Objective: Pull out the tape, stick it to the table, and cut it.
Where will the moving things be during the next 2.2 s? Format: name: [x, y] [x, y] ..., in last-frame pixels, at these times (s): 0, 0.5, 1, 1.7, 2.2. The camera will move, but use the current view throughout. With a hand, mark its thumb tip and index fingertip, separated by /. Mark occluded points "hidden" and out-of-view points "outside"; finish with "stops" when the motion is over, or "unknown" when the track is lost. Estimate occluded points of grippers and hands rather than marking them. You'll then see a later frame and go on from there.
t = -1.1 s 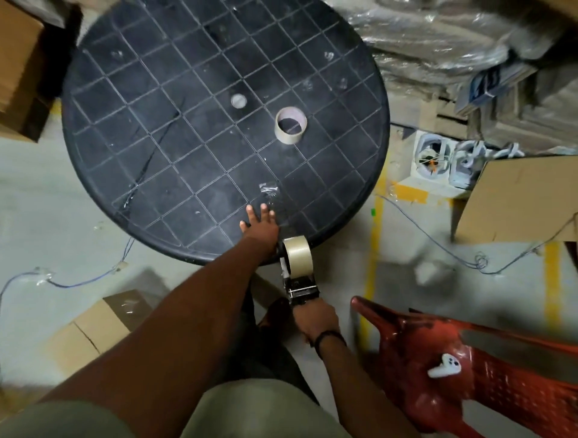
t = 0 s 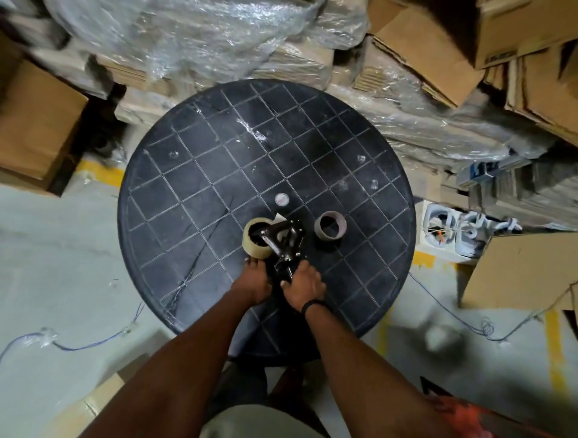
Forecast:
black tape dispenser with tape roll: [276, 242] [274, 242] [281, 232] [301, 236] [296, 240]
left hand: [270, 284]/[258, 261] [270, 289]/[251, 261] [254, 244]/[263, 248] [285, 234]/[280, 245] [278, 241]/[278, 258]
right hand: [281, 283]/[300, 270] [283, 284]/[301, 263] [286, 270]/[300, 247] [313, 279]/[314, 256] [312, 272]/[312, 248]

